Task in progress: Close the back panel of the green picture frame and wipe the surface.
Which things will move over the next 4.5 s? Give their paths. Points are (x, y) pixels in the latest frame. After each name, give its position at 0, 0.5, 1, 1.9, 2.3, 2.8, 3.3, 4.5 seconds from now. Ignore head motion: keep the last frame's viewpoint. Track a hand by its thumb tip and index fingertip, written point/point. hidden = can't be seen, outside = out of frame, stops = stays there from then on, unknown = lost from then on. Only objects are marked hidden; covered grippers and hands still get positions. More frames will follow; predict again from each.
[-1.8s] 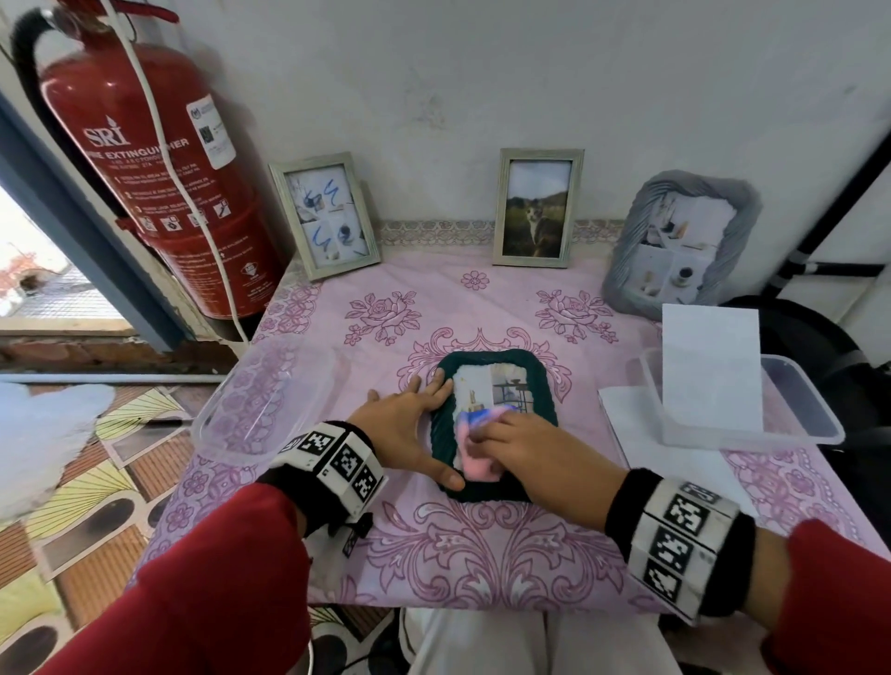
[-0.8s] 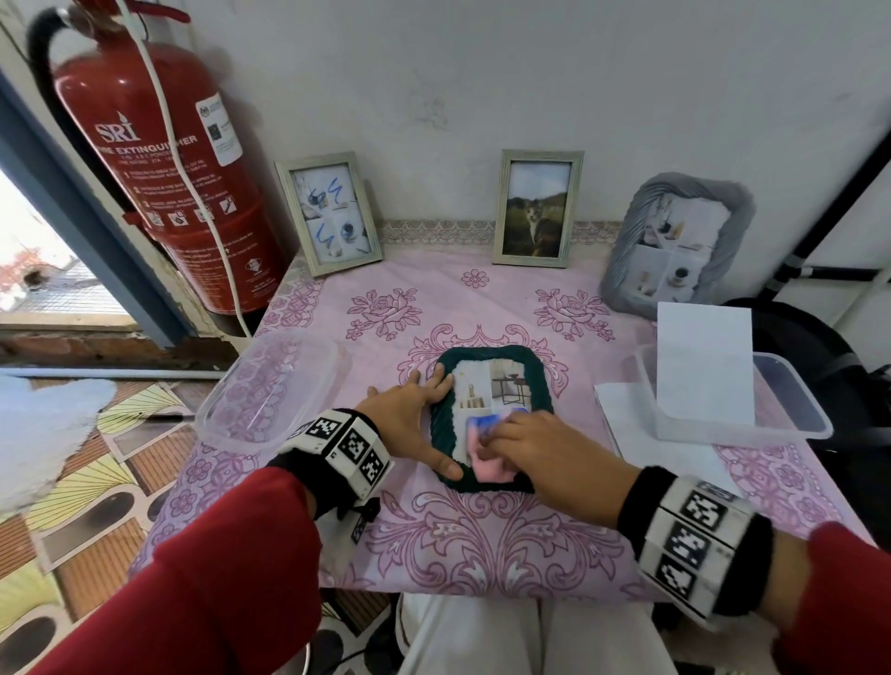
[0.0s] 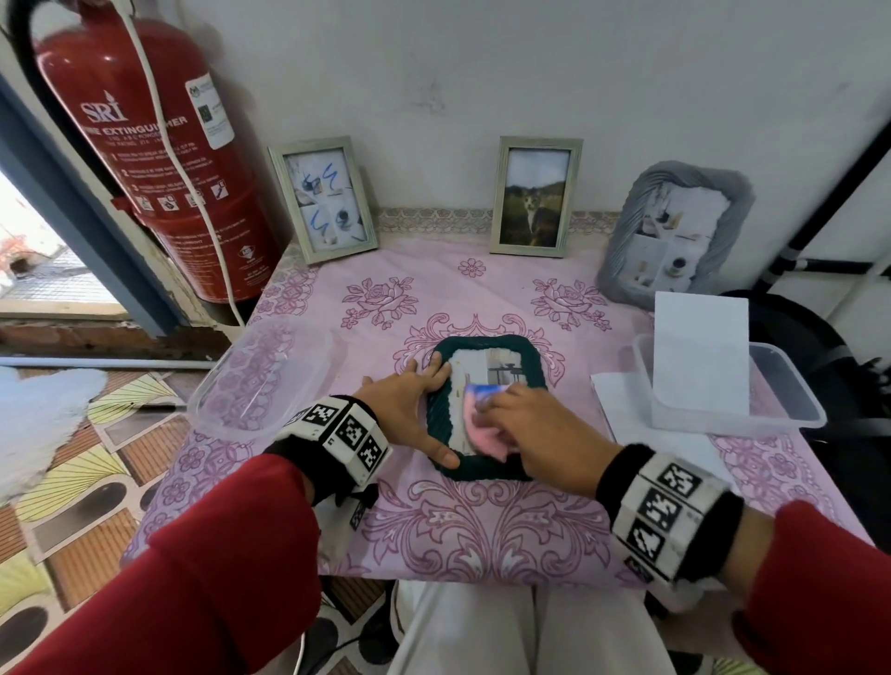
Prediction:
pink and blue cloth: (483, 422) (500, 395) (465, 413) (465, 386) (507, 440) (500, 366) (523, 385) (489, 400)
right hand: (506, 440)/(466, 416) (519, 412)/(487, 381) (481, 433)/(448, 412) (482, 404)/(461, 398) (537, 450)/(497, 439) (517, 373)/(497, 369) (528, 366)/(520, 353) (498, 406)/(501, 344)

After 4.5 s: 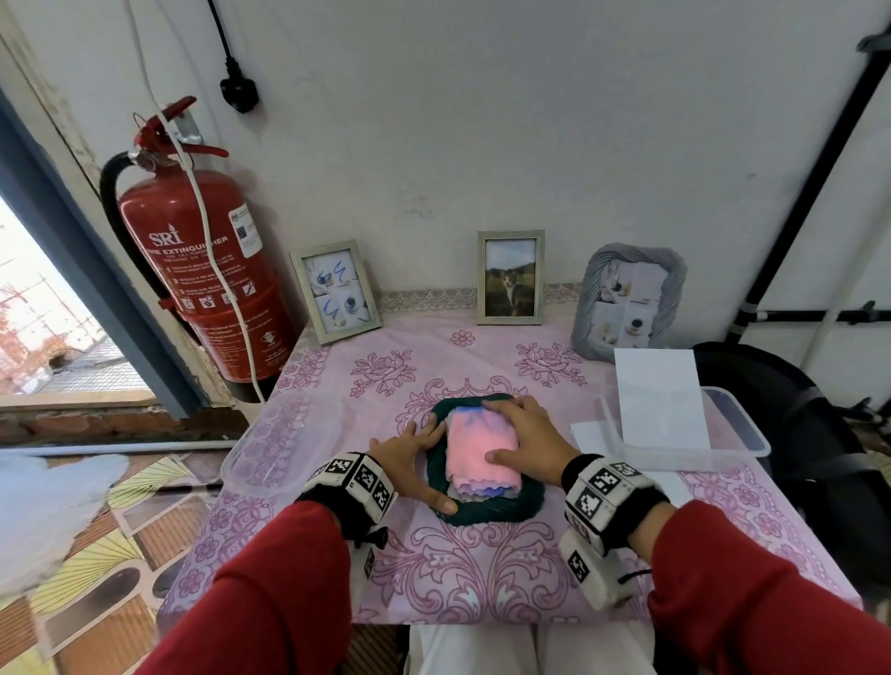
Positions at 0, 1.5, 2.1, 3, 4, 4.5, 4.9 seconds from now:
pink and blue cloth: (480, 451) (492, 451) (496, 450) (295, 356) (295, 450) (301, 447) (301, 465)
left hand: (452, 510)/(443, 420) (480, 439)/(453, 438) (482, 449)/(464, 449) (282, 356)/(302, 323) (286, 455)/(297, 414) (304, 452)/(308, 418) (308, 436)/(319, 412)
right hand: (488, 456)/(487, 401) (521, 454)/(516, 417) stops

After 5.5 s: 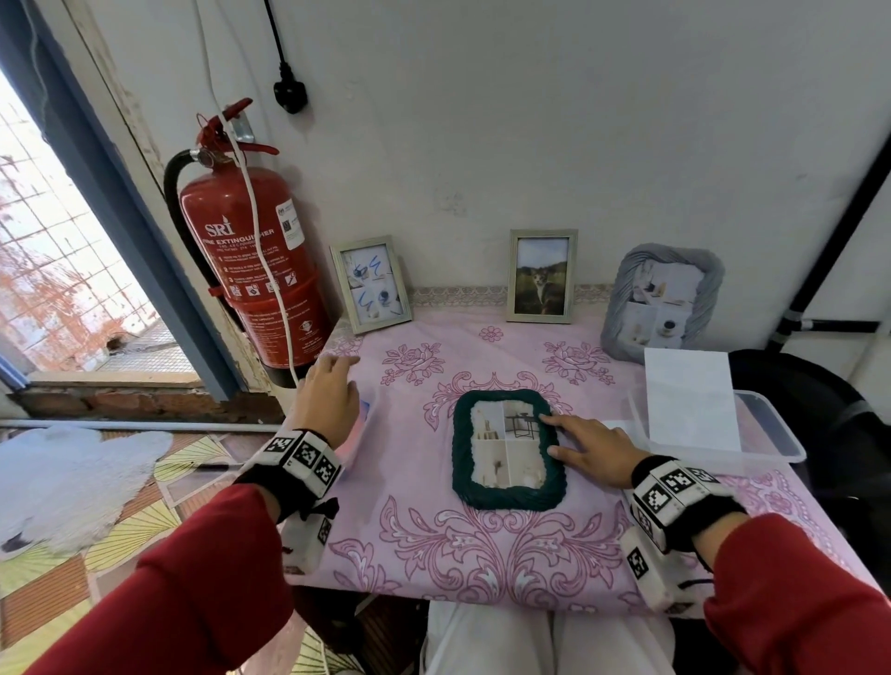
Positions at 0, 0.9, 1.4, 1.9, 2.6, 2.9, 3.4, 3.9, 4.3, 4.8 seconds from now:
green braided picture frame: (508, 448) (509, 448) (514, 438) (511, 413) (467, 322) (458, 297) (454, 307) (455, 314) (455, 309) (456, 321)
left hand: (350, 380)/(354, 354) (480, 439)/(451, 421) (483, 426)/(463, 398) (465, 368)/(462, 359) (421, 285)/(424, 288) (418, 266)/(420, 268) (415, 276)/(417, 279) (416, 282)/(416, 284) (412, 274)/(409, 279) (350, 251)/(347, 256)
right hand: (547, 445)/(542, 414) (549, 446)/(541, 413) (553, 441)/(557, 397) (549, 399)/(558, 357) (498, 310)/(508, 275) (487, 287)/(496, 256) (484, 295)/(490, 266) (486, 302)/(492, 271) (483, 299)/(501, 269) (424, 229)/(417, 216)

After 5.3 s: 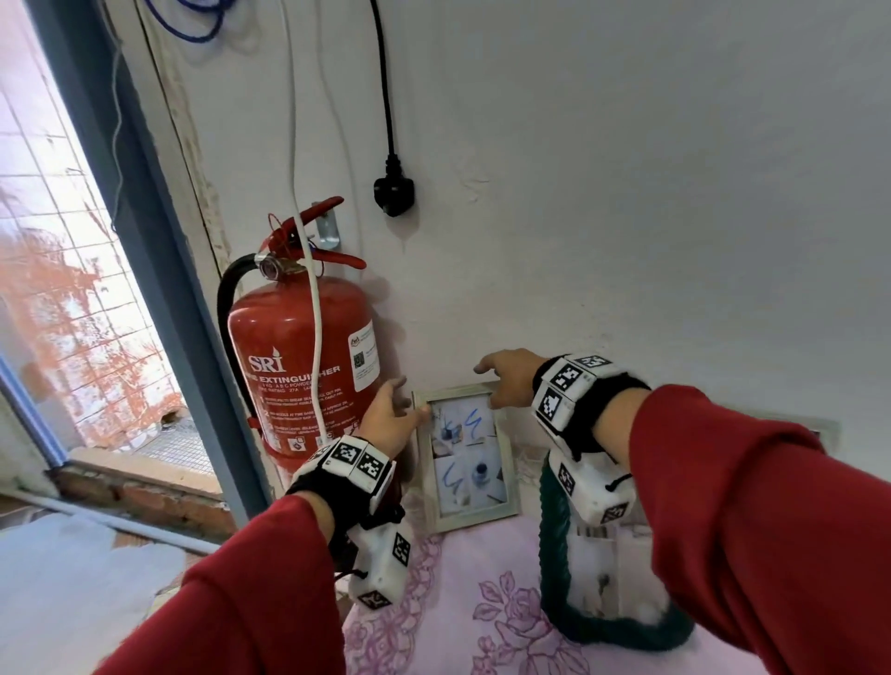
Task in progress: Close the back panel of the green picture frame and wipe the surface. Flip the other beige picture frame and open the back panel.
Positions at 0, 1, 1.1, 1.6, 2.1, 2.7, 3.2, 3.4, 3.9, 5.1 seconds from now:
beige picture frame with blue scribbles: (466, 457) (481, 380) (501, 371) (773, 583) outside outside outside outside outside outside
left hand: (428, 407)/(409, 383) (423, 319)/(418, 299) (430, 299)/(422, 276) (627, 538)/(617, 422) outside outside unknown
right hand: (490, 399)/(478, 363) (527, 279)/(514, 271) (555, 251)/(537, 249) outside outside outside outside unknown

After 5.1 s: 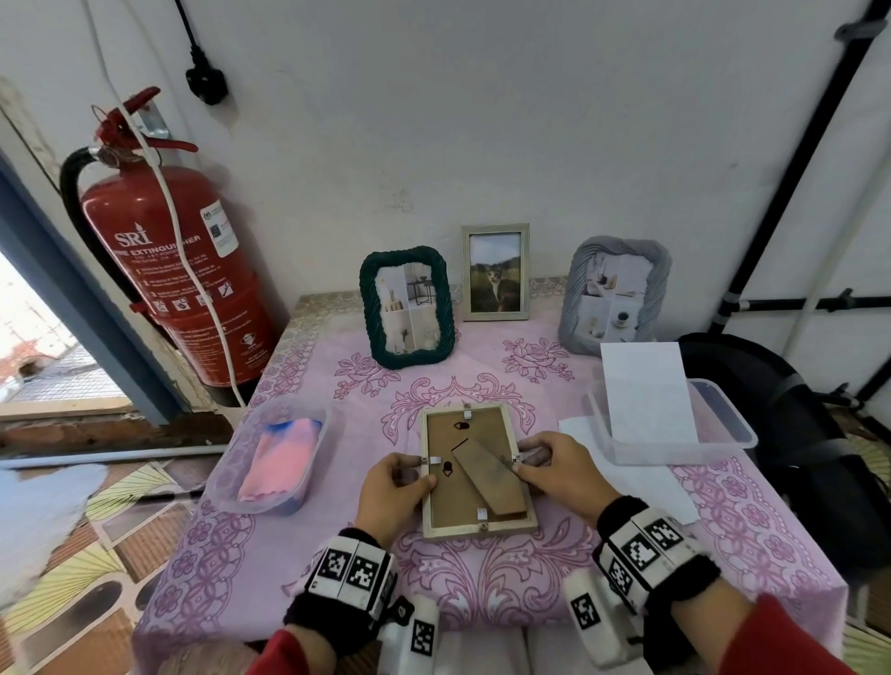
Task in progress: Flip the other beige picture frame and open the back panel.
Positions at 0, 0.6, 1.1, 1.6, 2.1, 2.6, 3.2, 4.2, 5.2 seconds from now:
left hand: (429, 473)/(418, 461) (440, 462)/(420, 443) (437, 454)/(417, 438) (427, 448)/(415, 439) (427, 447)/(414, 440) (430, 446)/(418, 440) (484, 542)/(488, 506) (480, 539)/(483, 504) (481, 539)/(475, 509)
right hand: (513, 465)/(517, 445) (503, 458)/(509, 417) (500, 451)/(508, 413) (511, 448)/(515, 421) (513, 444)/(511, 420) (510, 445)/(513, 422) (493, 413)/(486, 400) (466, 408)/(487, 402) (477, 412)/(480, 403)

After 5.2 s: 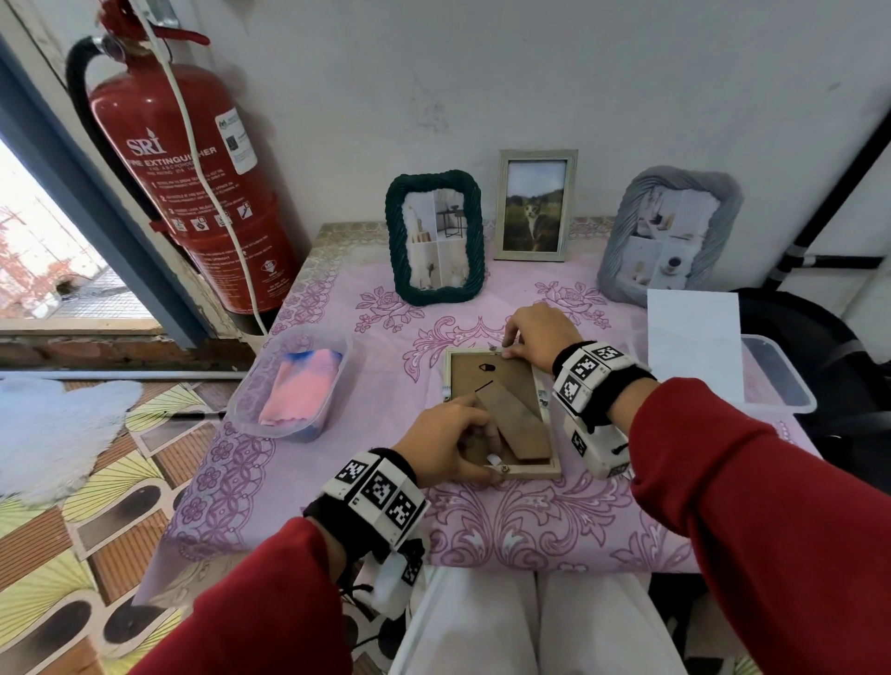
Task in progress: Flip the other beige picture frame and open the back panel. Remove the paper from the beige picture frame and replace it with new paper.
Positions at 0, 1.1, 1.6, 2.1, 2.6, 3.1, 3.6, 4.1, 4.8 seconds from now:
brown back panel with stand: (501, 409) (500, 409) (499, 409) (493, 407) (499, 400) (413, 381) (392, 403) (401, 415) (390, 381)
left hand: (500, 481)/(495, 452) (497, 483)/(480, 469) (481, 437)/(479, 423) (466, 430)/(448, 392) (476, 432)/(460, 389) (376, 416)/(364, 374) (357, 429)/(345, 394) (378, 440)/(381, 393) (469, 457)/(471, 358)
right hand: (504, 356)/(507, 347) (513, 347)/(508, 343) (504, 379)/(509, 361) (490, 417)/(508, 387) (494, 412)/(512, 382) (529, 425)/(539, 378) (530, 423)/(540, 386) stops

